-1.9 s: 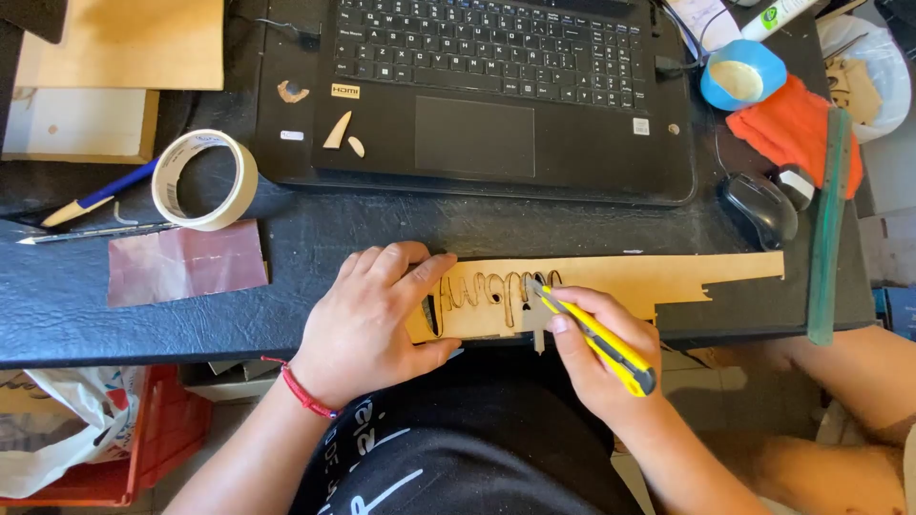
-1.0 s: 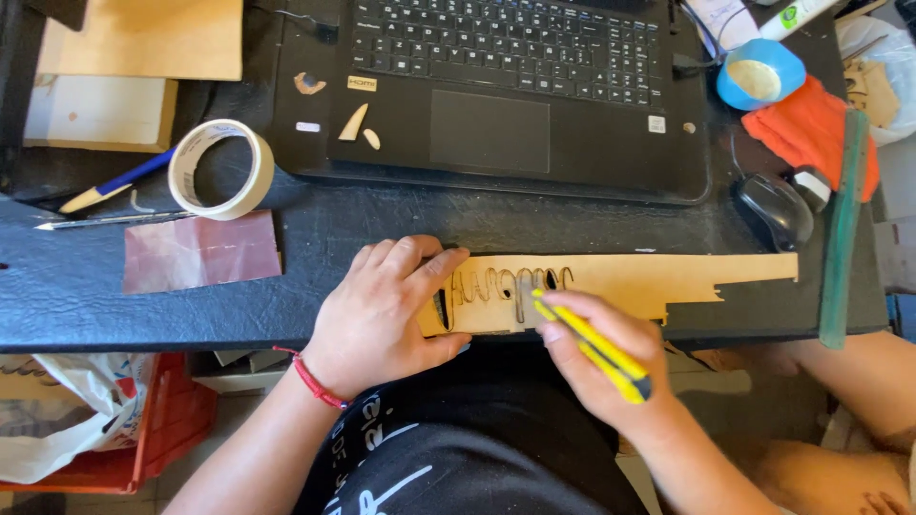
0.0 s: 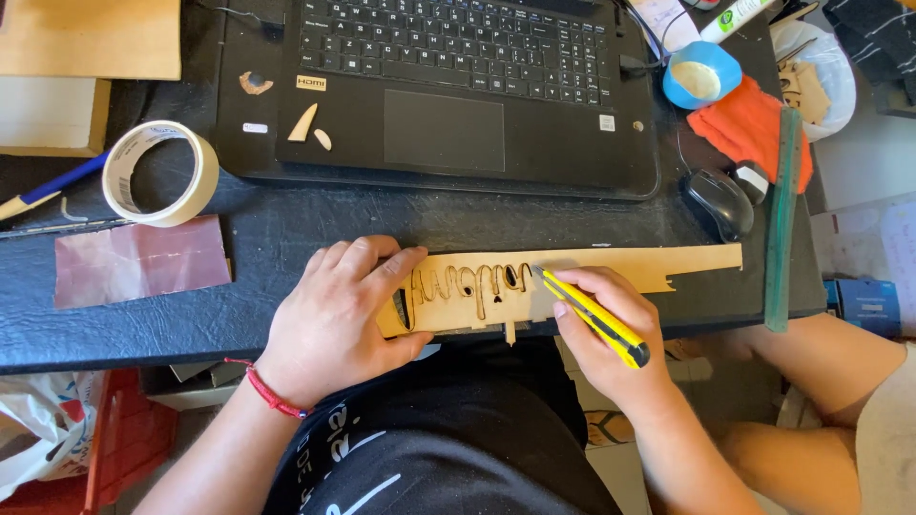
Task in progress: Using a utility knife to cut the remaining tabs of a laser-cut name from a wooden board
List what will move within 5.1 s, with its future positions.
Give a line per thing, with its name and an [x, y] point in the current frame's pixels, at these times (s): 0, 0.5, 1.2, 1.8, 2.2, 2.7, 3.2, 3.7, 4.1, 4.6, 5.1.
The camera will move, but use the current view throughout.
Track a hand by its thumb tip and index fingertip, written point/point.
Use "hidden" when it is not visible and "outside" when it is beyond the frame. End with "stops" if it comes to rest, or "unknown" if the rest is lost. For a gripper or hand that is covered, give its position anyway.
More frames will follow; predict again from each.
yellow utility knife: [591, 316] [578, 316] [551, 312] [533, 323] [521, 329] [518, 325] [528, 334] [510, 335] [494, 345] [498, 345] [502, 347]
laser-cut wooden board: [564, 266] [565, 267] [561, 266] [554, 270] [552, 274] [552, 275] [553, 277] [549, 277] [545, 277] [534, 281] [533, 282]
right hand: [556, 307]/[558, 275] [538, 309]/[539, 277] [513, 312]/[514, 276] [491, 319]/[492, 284] [479, 326]/[479, 290] [478, 320]/[479, 287] [486, 327]/[484, 299] [470, 324]/[471, 293] [461, 328]/[458, 303] [465, 332]/[463, 306] [464, 335]/[466, 309]

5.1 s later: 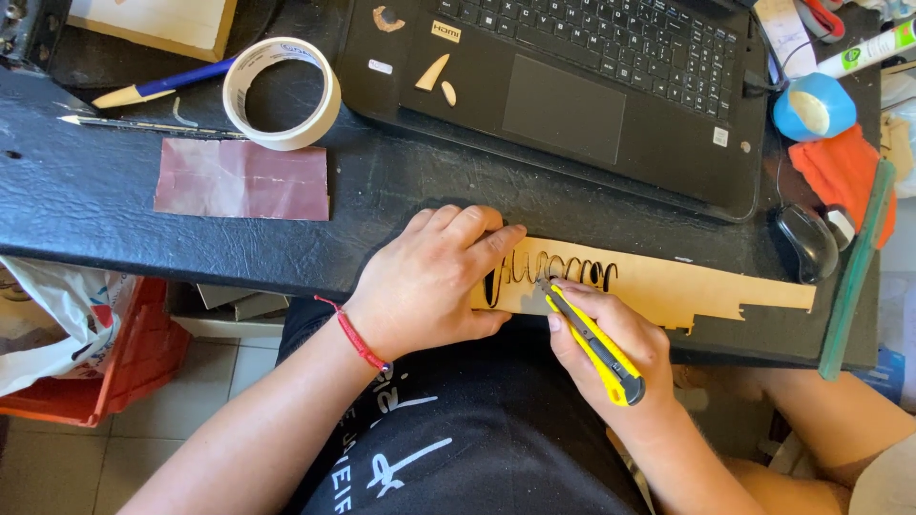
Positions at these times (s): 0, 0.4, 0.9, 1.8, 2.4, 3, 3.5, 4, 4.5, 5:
yellow utility knife: [594, 340] [600, 339] [611, 325] [613, 316] [580, 323] [594, 327] [593, 327] [609, 340] [592, 331] [601, 325]
right hand: [553, 321]/[563, 296] [559, 318]/[570, 289] [571, 305]/[580, 276] [567, 300]/[575, 266] [544, 300]/[550, 275] [553, 304]/[558, 275] [552, 304]/[553, 278] [566, 323]/[578, 295] [546, 312]/[554, 287] [555, 306]/[566, 279]

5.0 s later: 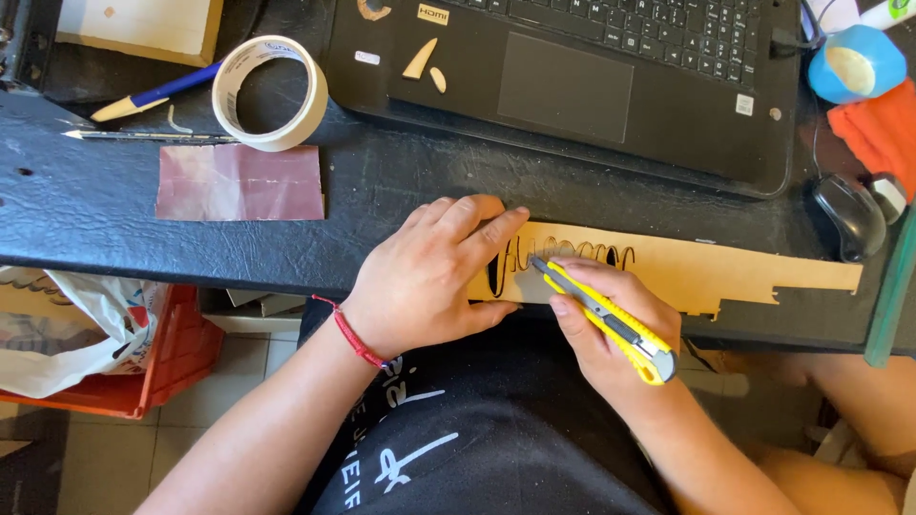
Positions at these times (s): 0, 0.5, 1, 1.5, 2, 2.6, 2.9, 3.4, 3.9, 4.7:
yellow utility knife: [605, 318] [568, 298] [627, 306] [641, 312] [628, 302] [615, 296] [618, 297] [664, 307] [636, 355] [664, 362]
laser-cut wooden board: [661, 269] [666, 270] [691, 267] [694, 271] [689, 269] [686, 268] [680, 266] [689, 254] stops
left hand: [512, 310]/[522, 210] [509, 309]/[520, 197] [520, 307]/[525, 203] [520, 307]/[524, 203] [519, 308]/[522, 203] [518, 308]/[521, 206] [518, 308]/[520, 206] [528, 309]/[520, 224] [546, 246]/[536, 222] [518, 257]/[527, 229]
right hand: [556, 299]/[567, 270] [528, 282]/[535, 251] [577, 286]/[583, 264] [590, 288]/[594, 268] [577, 285]/[583, 265] [568, 277]/[569, 255] [567, 277]/[570, 255] [611, 278]/[618, 256] [594, 336]/[604, 309] [638, 349]/[614, 316]

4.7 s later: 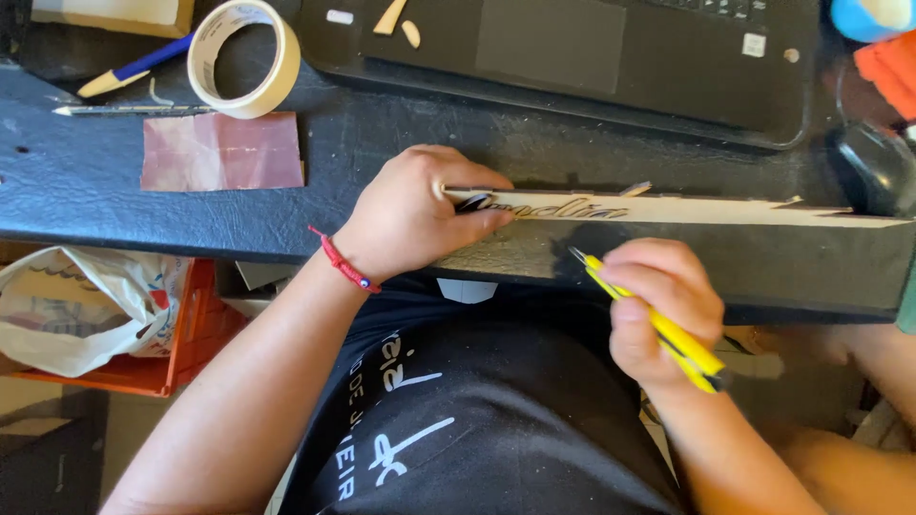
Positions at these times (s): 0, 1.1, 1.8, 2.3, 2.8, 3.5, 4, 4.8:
yellow utility knife: [651, 320] [784, 335] [591, 275] [600, 270] [553, 283] [572, 298] [575, 289] [591, 248]
laser-cut wooden board: [676, 210] [668, 244] [631, 215] [622, 212] [624, 218] [617, 215] [614, 214] [609, 201]
left hand: [501, 218]/[509, 189] [467, 292]/[452, 189] [470, 277]/[456, 169] stops
right hand: [621, 306]/[601, 276] [796, 306]/[712, 251] [544, 245]/[552, 229] [550, 244]/[564, 227] [523, 247]/[525, 234] [534, 265]/[542, 249] [526, 261]/[536, 240] [533, 233]/[539, 212]

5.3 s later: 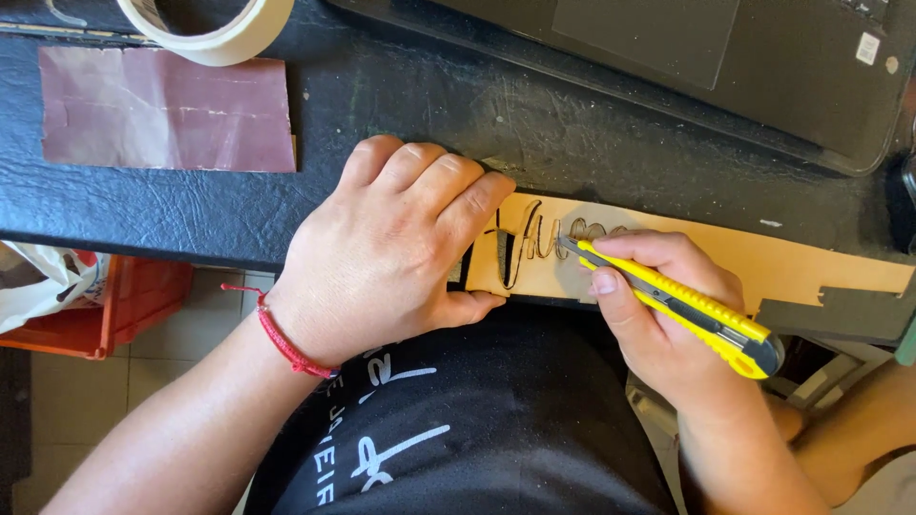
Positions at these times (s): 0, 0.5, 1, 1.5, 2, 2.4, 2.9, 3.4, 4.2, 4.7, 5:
yellow utility knife: [674, 302] [677, 301] [674, 298] [679, 296] [678, 286] [677, 306] [654, 317] [642, 336] [696, 358] [642, 344] [648, 345]
laser-cut wooden board: [704, 245] [698, 236] [698, 235] [700, 236] [697, 236] [691, 235] [688, 246] [685, 259] [715, 264] [804, 287] [768, 286]
left hand: [506, 310]/[505, 180] [502, 313]/[505, 178] [504, 311]/[502, 178] [505, 311]/[503, 178] [503, 310]/[502, 178] [501, 313]/[500, 180] [502, 312]/[498, 182] [505, 312]/[497, 181] [512, 307]/[508, 169] [535, 322]/[532, 186] [510, 305]/[516, 182]
right hand: [602, 271]/[605, 247] [605, 272]/[608, 248] [601, 272]/[591, 253] [602, 273]/[599, 247] [598, 269]/[596, 246] [598, 271]/[606, 245] [586, 277]/[589, 250] [585, 293]/[595, 272] [645, 328]/[652, 298] [595, 297]/[638, 306] [604, 321]/[644, 297]

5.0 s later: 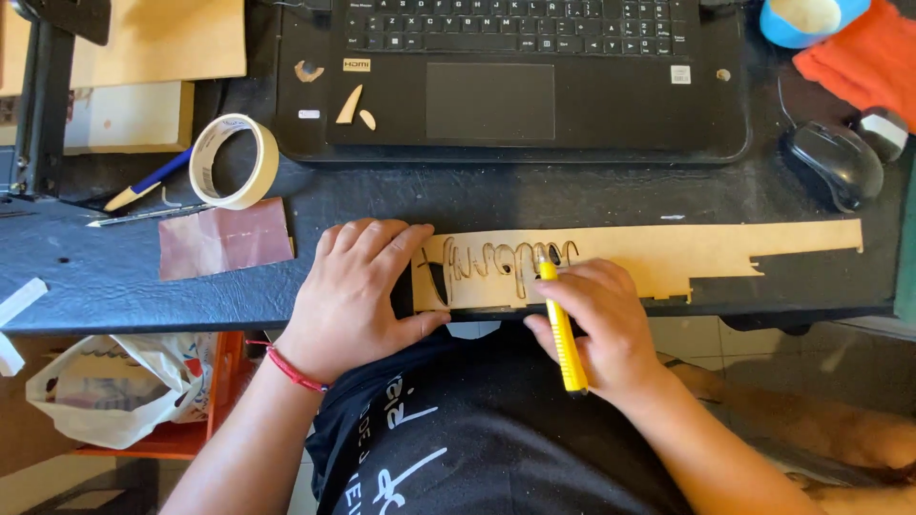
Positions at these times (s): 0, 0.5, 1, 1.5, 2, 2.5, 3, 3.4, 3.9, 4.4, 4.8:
yellow utility knife: [563, 328] [560, 312] [563, 319] [554, 317] [532, 313] [525, 320] [515, 331] [518, 323] [497, 322] [524, 325] [522, 313]
laser-cut wooden board: [638, 259] [632, 261] [602, 255] [589, 255] [579, 258] [573, 260] [567, 262] [572, 259] [576, 260] stops
right hand: [530, 318]/[540, 288] [521, 298]/[527, 271] [525, 301]/[526, 279] [514, 302]/[515, 279] [497, 298]/[494, 276] [494, 300]/[491, 279] [479, 319]/[475, 294] [477, 308]/[477, 279] [463, 309]/[459, 282] [484, 311]/[485, 284] [487, 302]/[484, 274]

